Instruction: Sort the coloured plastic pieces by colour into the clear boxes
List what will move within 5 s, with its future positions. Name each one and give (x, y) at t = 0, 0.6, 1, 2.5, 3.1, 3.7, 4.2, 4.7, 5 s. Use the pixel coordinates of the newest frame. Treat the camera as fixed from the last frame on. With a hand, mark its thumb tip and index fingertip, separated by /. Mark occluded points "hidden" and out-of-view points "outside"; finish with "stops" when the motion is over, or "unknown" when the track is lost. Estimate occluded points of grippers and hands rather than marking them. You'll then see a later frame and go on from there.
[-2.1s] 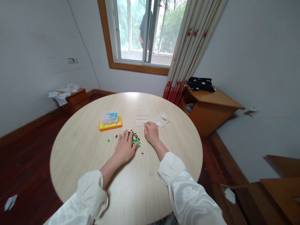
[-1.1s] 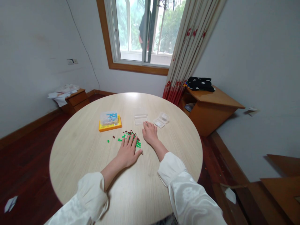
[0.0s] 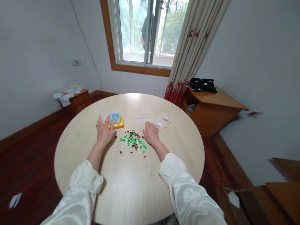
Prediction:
clear hinged plastic box: (113, 117) (117, 129) (116, 130) (132, 132) (131, 128) (133, 131) (142, 125) (142, 121) (142, 121)
left hand: (113, 124)/(109, 116) (115, 126)/(114, 125) (117, 137)/(114, 125) (133, 132)/(131, 125) (126, 131)/(125, 122) (128, 136)/(129, 129) (142, 148)/(140, 135) (139, 145)/(135, 133) (142, 147)/(137, 135)
right hand: (144, 130)/(145, 123) (144, 130)/(145, 123) (144, 130)/(145, 123) (137, 132)/(133, 129) (142, 130)/(139, 128) (142, 130)/(139, 127) (149, 123)/(148, 124) (150, 122)/(150, 123) (150, 122)/(150, 123)

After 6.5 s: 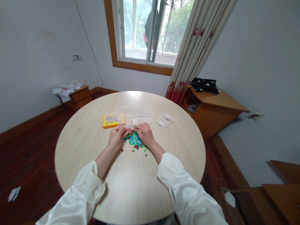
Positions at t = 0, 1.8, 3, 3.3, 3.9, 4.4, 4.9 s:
clear hinged plastic box: (127, 119) (134, 118) stops
clear hinged plastic box: (113, 118) (116, 122) (131, 131) (133, 130) (137, 129) (135, 127) (148, 122)
left hand: (127, 127)/(126, 128) (119, 127)/(112, 122) (132, 132)/(130, 125) (130, 133)/(130, 122) (132, 136)/(134, 125) (130, 129)/(130, 119) (141, 143)/(136, 132)
right hand: (134, 129)/(133, 128) (135, 125)/(135, 118) (137, 128)/(132, 128) (145, 124)/(139, 125) (150, 123)/(144, 122) (143, 123)/(142, 124) (155, 120)/(154, 122)

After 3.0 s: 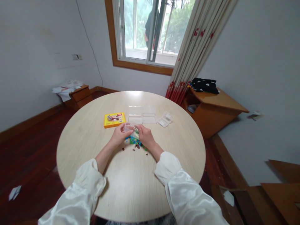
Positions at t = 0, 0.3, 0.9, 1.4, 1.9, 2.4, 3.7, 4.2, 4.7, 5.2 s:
yellow hinged plastic box: (114, 120) (114, 120) (114, 120) (114, 120) (114, 120) (114, 120) (114, 120) (114, 120) (94, 122) (96, 122)
clear hinged plastic box: (132, 130) (134, 130) (138, 128) (136, 126) (149, 122) (148, 123) (137, 126) (117, 117) stops
left hand: (134, 131)/(131, 124) (131, 132)/(131, 122) (134, 135)/(135, 125) (131, 128)/(131, 119) (142, 142)/(137, 131) (143, 144)/(140, 133) (132, 135)/(132, 135) (115, 123)/(116, 123) (105, 122)/(97, 116) (102, 126)/(90, 122)
right hand: (138, 127)/(133, 127) (146, 123)/(140, 124) (151, 122)/(145, 121) (144, 123)/(143, 123) (156, 120)/(155, 122) (155, 120)/(153, 122) (144, 123)/(144, 126) (143, 123)/(143, 121) stops

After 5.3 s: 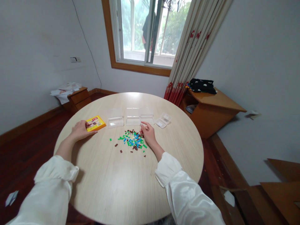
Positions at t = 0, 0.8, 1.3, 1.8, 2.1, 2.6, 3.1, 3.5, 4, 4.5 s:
yellow hinged plastic box: (94, 124) (130, 128) (136, 132) (137, 138) (122, 127) (66, 133) (75, 135) (82, 137) (94, 124) (96, 126)
left hand: (98, 130)/(89, 126) (131, 131)/(127, 120) (127, 146)/(131, 130) (125, 154)/(132, 143) (103, 126)/(103, 126) (52, 124)/(49, 126) unknown
right hand: (141, 125)/(141, 123) (138, 130)/(140, 123) (147, 129)/(147, 124) (149, 125)/(150, 124) (145, 127)/(145, 120) (129, 144)/(131, 132) (127, 145)/(129, 133) (131, 140)/(135, 130) (131, 140)/(136, 128) (133, 139)/(137, 130)

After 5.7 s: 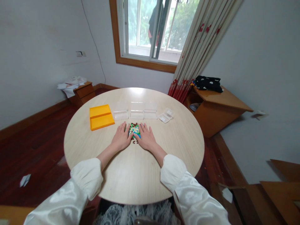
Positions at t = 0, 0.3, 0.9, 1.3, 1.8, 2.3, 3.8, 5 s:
right hand: (135, 133)/(139, 124) (136, 133)/(139, 124) (135, 136)/(136, 126) (135, 135)/(135, 125) (135, 135)/(138, 126) (136, 134)/(138, 125) (146, 129)/(149, 122) (139, 140)/(140, 129)

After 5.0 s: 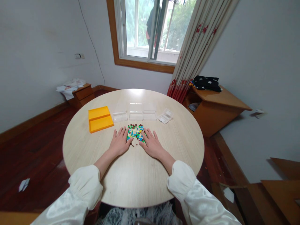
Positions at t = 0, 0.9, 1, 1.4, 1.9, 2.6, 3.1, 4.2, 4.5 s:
left hand: (132, 137)/(128, 129) (132, 137)/(128, 128) (132, 137)/(129, 129) (130, 136)/(127, 128) (134, 138)/(133, 129) (132, 138)/(130, 130) (135, 130)/(132, 124) (124, 125)/(125, 125) (125, 126)/(126, 126)

